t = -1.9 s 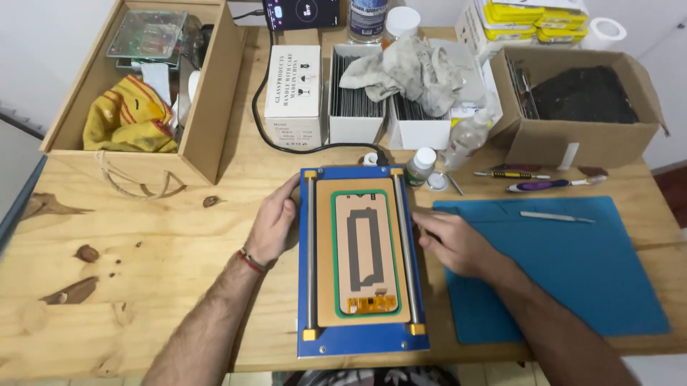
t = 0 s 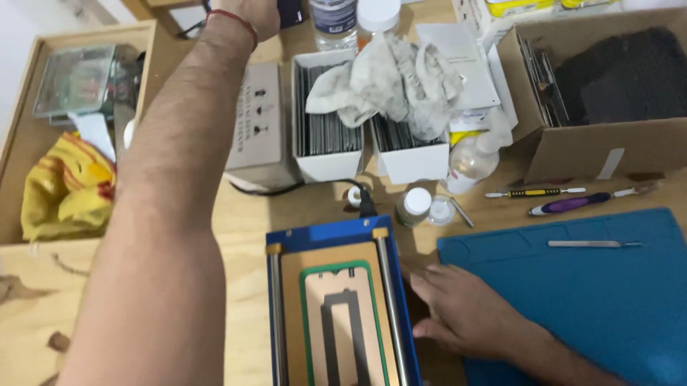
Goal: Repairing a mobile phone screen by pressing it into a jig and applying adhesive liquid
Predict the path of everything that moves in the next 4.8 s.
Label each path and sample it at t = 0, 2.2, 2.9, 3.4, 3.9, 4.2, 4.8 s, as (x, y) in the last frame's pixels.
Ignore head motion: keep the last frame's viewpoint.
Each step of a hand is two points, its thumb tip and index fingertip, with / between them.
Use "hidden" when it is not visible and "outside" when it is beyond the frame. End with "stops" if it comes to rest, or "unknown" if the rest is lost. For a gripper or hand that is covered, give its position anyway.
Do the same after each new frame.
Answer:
small bottle with white cap and green label: (413, 208) (413, 208) (413, 208) (413, 208) (421, 220) (443, 233) (432, 240)
right hand: (408, 337)/(396, 265) (418, 312)/(410, 272) (540, 236)/(541, 227) (432, 253)/(450, 197) (425, 239)/(445, 216) (459, 238)/(483, 212) (437, 243)/(443, 212)

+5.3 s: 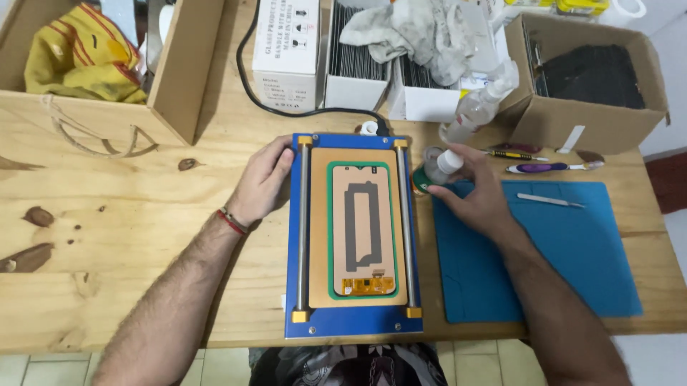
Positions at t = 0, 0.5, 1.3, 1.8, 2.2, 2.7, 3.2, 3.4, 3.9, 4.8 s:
small bottle with white cap and green label: (436, 169) (436, 170) (438, 171) (435, 174) (434, 175) (435, 175) (435, 176) (437, 174) (430, 173) (423, 129)
right hand: (431, 188)/(456, 142) (430, 189)/(454, 141) (433, 190)/(459, 142) (430, 193)/(453, 140) (429, 194)/(452, 142) (432, 194)/(455, 142) (430, 197)/(453, 143) (433, 194)/(457, 140) (421, 198)/(447, 138) (413, 146)/(444, 100)

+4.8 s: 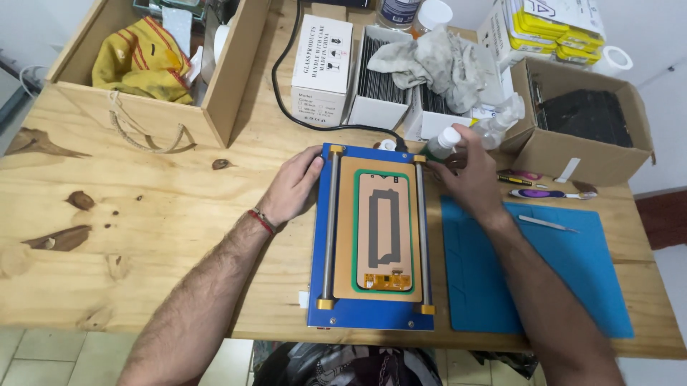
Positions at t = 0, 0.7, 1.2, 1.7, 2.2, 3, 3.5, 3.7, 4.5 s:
right hand: (430, 161)/(460, 123) (440, 170)/(484, 115) (419, 213)/(411, 220) (420, 208)/(418, 224) (421, 209)/(416, 225) (422, 208)/(417, 223) (422, 209)/(412, 222) stops

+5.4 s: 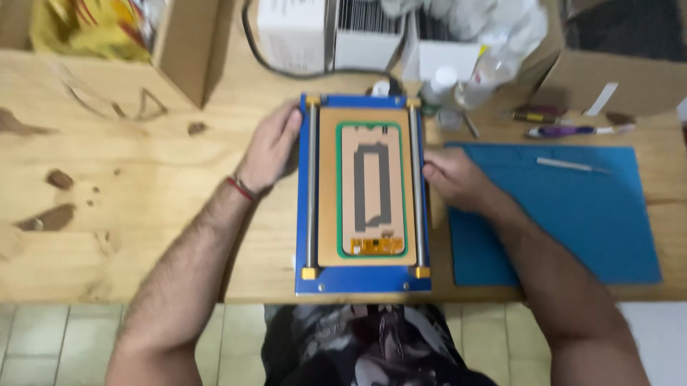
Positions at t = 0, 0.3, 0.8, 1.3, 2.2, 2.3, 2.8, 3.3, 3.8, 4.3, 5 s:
left hand: (298, 110)/(317, 97) (300, 113)/(314, 101) (299, 114)/(308, 99) (403, 189)/(407, 135) (415, 186)/(413, 138) (410, 184)/(414, 138) (442, 220)/(420, 135) (291, 89)/(329, 92) (298, 95)/(332, 105) (303, 100)/(334, 103) (306, 94)/(333, 101)
right hand: (420, 163)/(418, 177) (423, 172)/(420, 182) (427, 177)/(415, 178) (425, 183)/(409, 179) (425, 185)/(418, 187) (427, 184)/(416, 185) (427, 184)/(415, 185) (441, 200)/(431, 141) (420, 211)/(416, 131) (424, 199)/(421, 131) (428, 196)/(421, 135)

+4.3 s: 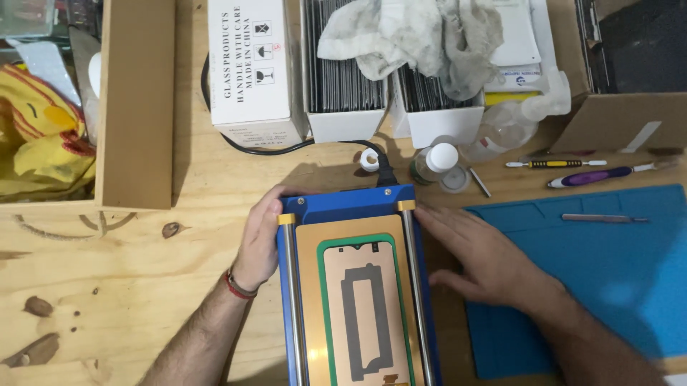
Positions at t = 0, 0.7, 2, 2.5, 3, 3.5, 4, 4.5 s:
left hand: (274, 198)/(312, 186) (273, 201)/(309, 191) (277, 199)/(306, 188) (275, 200)/(306, 191) (276, 201)/(307, 197) (276, 201)/(309, 198) (276, 200)/(307, 201) (276, 199)/(305, 191)

